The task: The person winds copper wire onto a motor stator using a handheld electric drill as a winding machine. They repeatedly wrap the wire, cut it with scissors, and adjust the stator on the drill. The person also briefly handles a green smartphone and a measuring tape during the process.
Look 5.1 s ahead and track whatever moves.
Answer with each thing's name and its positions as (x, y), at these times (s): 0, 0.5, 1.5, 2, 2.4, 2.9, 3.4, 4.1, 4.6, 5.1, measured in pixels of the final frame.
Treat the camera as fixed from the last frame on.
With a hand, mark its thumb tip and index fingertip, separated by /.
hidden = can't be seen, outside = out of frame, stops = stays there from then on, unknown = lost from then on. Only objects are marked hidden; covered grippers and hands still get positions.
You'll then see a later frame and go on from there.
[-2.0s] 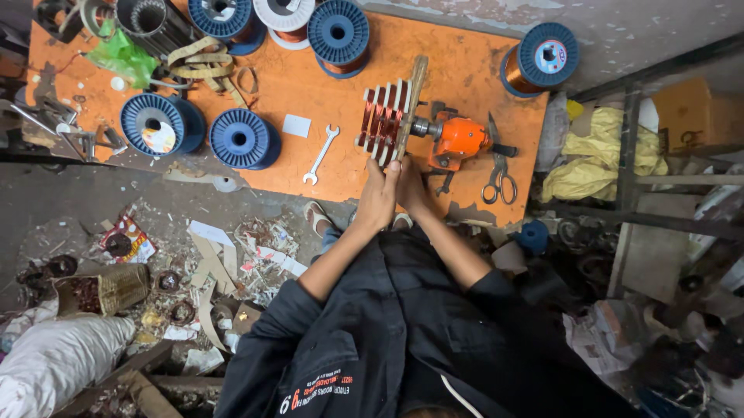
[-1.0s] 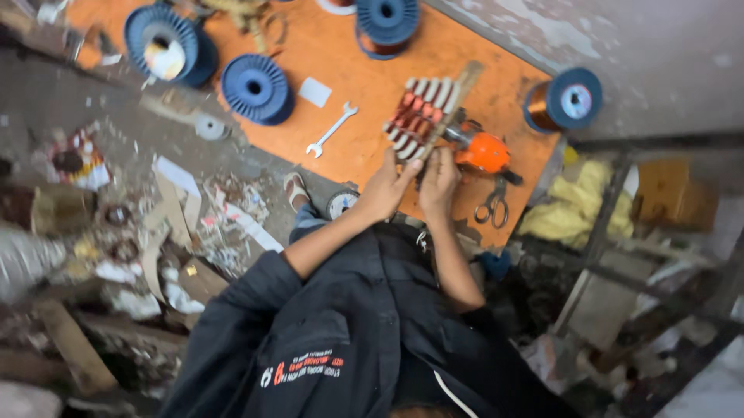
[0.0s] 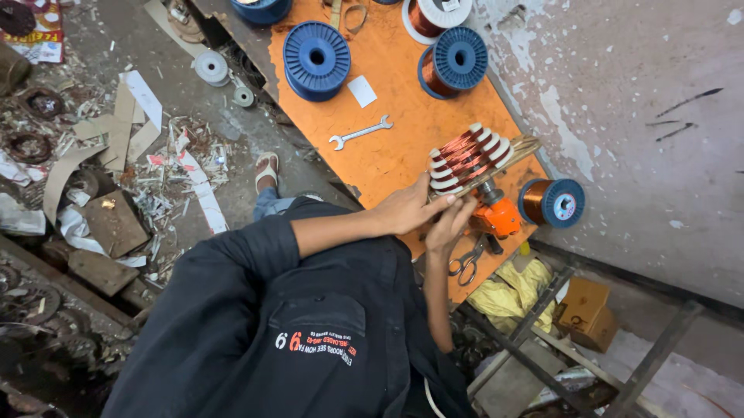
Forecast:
wooden winding former with white stepped cones: (478, 164) (477, 155) (470, 158) (478, 162) (476, 166) (482, 162) (490, 161) (488, 159) (489, 153) (496, 152)
left hand: (453, 197)/(435, 170) (452, 188)/(429, 172) (425, 158)/(417, 157) (424, 156)/(434, 149) (442, 148)/(447, 142) (452, 131)/(448, 130) (464, 126)/(455, 126) (440, 149)/(440, 143) (449, 119)/(452, 130) (447, 157)/(460, 144)
right hand: (462, 198)/(458, 186) (469, 183)/(467, 180) (458, 196)/(462, 189) (460, 206)/(474, 192) (476, 200)/(482, 190) (489, 189)/(496, 181) (500, 186)/(505, 178) (495, 182)/(502, 175) (456, 196)/(472, 176) (451, 184)/(454, 165)

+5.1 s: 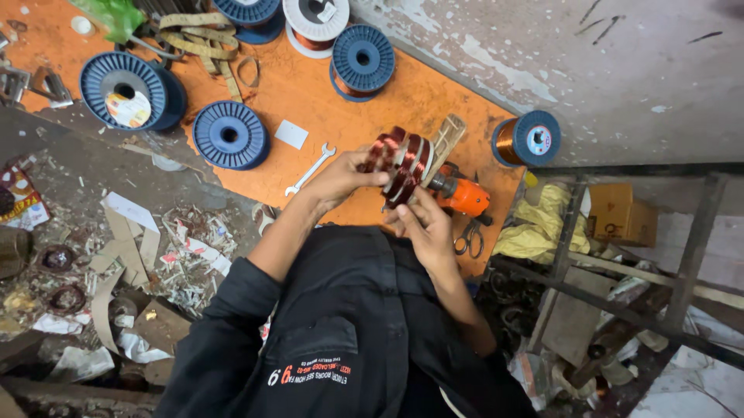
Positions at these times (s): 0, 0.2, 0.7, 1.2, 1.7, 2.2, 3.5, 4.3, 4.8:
copper wire coil bundle: (398, 165) (394, 160) (382, 157) (376, 152) (365, 167) (361, 180) (220, 243) outside (110, 6)
left hand: (387, 179)/(398, 159) (381, 178)/(390, 158) (384, 176)/(388, 174) (371, 163)/(385, 163) (372, 159)/(387, 155) (367, 180)/(386, 169) (228, 253)/(222, 245) (20, 1)/outside (113, 17)/(97, 10)
right hand: (400, 205)/(399, 182) (396, 204)/(394, 182) (379, 186)/(383, 160) (366, 191)/(381, 157) (371, 213)/(379, 189) (354, 219)/(353, 187) (255, 245)/(245, 218) (268, 169)/(268, 154) (254, 159)/(258, 147)

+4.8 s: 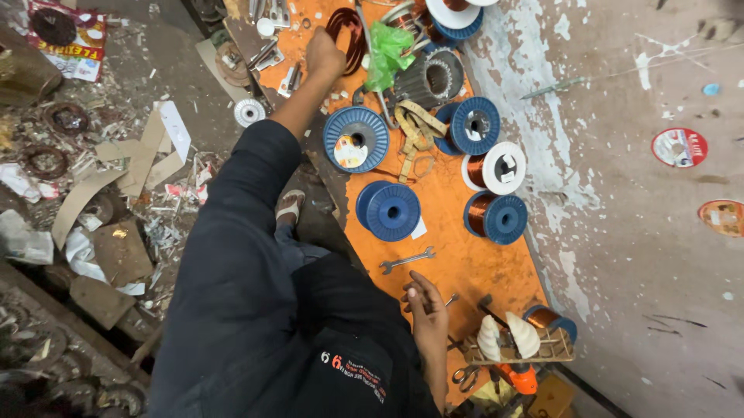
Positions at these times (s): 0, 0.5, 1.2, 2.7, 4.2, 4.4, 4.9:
copper wire coil bundle: (344, 39) (347, 53) (352, 77) stops
wooden winding former with white stepped cones: (515, 343) (515, 343) (541, 372) (528, 354) (535, 367) (529, 360) (522, 350)
left hand: (339, 48)/(329, 32) (328, 113)/(338, 95) (493, 334)/(481, 326) (519, 384)/(502, 354) (528, 393)/(507, 342) (524, 388)/(502, 341) (522, 380)/(504, 340)
right hand: (411, 291)/(413, 274) (410, 308)/(409, 288) (560, 394)/(562, 373) (512, 377)/(498, 372) (512, 385)/(502, 365) (504, 367)/(489, 362) (511, 370)/(496, 360)

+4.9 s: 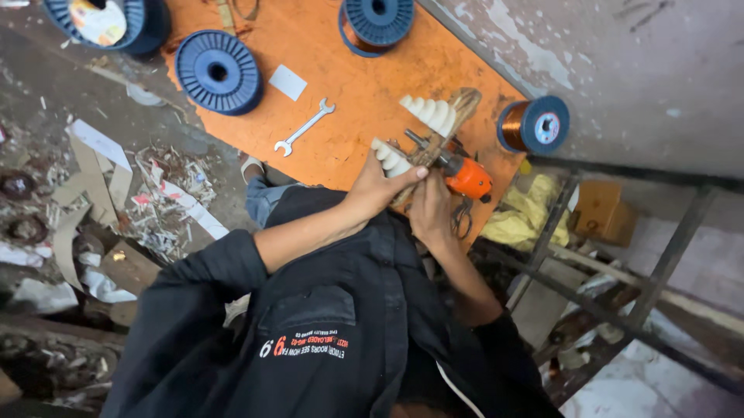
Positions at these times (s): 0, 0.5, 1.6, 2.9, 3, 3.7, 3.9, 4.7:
wooden winding former with white stepped cones: (425, 142) (420, 135) (427, 124) (472, 110) stops
yellowish measuring tape: (226, 14) (226, 14) (226, 14) outside outside (382, 183) (389, 181) (436, 148)
left hand: (422, 170)/(401, 143) (416, 167)/(396, 141) (357, 117)/(364, 104) unknown
right hand: (433, 174)/(421, 175) (421, 170)/(414, 163) (429, 166)/(415, 175) (298, 170)/(288, 145) (325, 200)/(317, 206) (426, 181)/(431, 158) (446, 160)/(444, 134) (446, 159)/(427, 142)

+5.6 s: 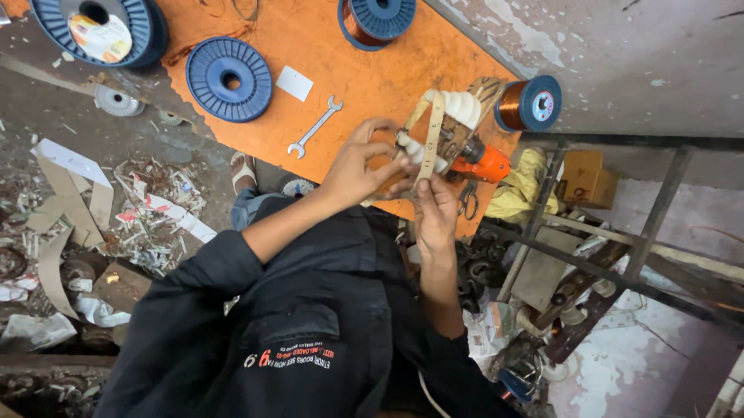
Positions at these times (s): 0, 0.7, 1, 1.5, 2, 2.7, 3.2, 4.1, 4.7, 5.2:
wooden winding former with white stepped cones: (451, 130) (451, 130) (451, 130) (444, 135) (444, 136) (444, 138) (443, 139) (443, 139) (409, 120) (369, 110)
yellowish measuring tape: (434, 128) (414, 138) (413, 138) (417, 122) (416, 125) (415, 126) (415, 127) (414, 127) (372, 114) (356, 117)
left hand: (401, 164)/(395, 161) (407, 128)/(407, 106) (408, 126)/(409, 106) (404, 128)/(406, 109) (402, 129)/(404, 113) (403, 131)/(404, 113) (404, 133)/(406, 113) (403, 131)/(406, 111) (398, 162)/(392, 147) (389, 158)/(370, 129)
right hand: (423, 183)/(409, 170) (392, 195)/(379, 184) (383, 195)/(372, 186) (453, 179)/(449, 152) (442, 160)/(446, 138) (436, 162)/(447, 138) (435, 164)/(446, 139) (436, 163)/(444, 139) (385, 160)/(387, 137) (348, 135)/(350, 134)

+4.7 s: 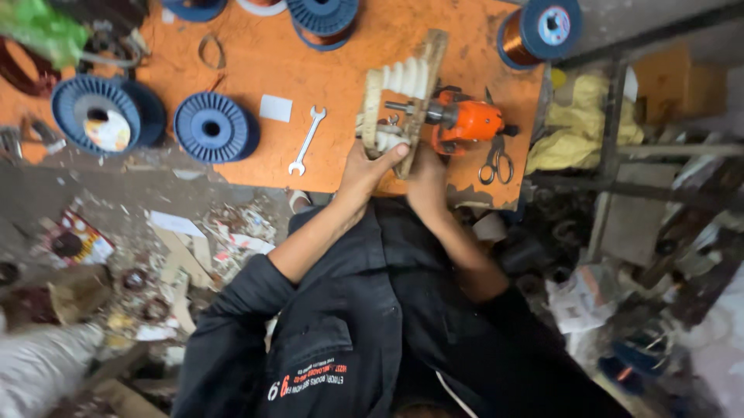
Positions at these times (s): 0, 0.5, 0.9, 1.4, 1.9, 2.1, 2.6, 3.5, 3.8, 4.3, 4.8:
wooden winding former with white stepped cones: (409, 107) (379, 109) (390, 109) (401, 110) (405, 111) (407, 109) (408, 107) (412, 113) (414, 113) (416, 109) (416, 106)
yellowish measuring tape: (371, 110) (355, 117) (355, 114) (359, 111) (362, 110) (364, 110) (369, 107) (374, 114) (375, 113) stops
left hand: (405, 149)/(402, 137) (393, 148)/(377, 126) (396, 141)/(379, 124) (400, 139)/(387, 128) (403, 137)/(389, 130) (404, 136)/(389, 129) (408, 138)/(392, 132) (413, 135)/(400, 130) (413, 134)/(404, 134) (418, 132)/(404, 126) (420, 129)/(398, 124)
right hand: (405, 154)/(405, 131) (377, 140)/(380, 139) (396, 156)/(396, 147) (409, 156)/(407, 151) (409, 159)/(408, 149) (411, 161)/(410, 151) (413, 153)/(405, 166) (413, 156)/(411, 144) (417, 157)/(415, 145) (418, 146)/(415, 133) (422, 150)/(416, 139)

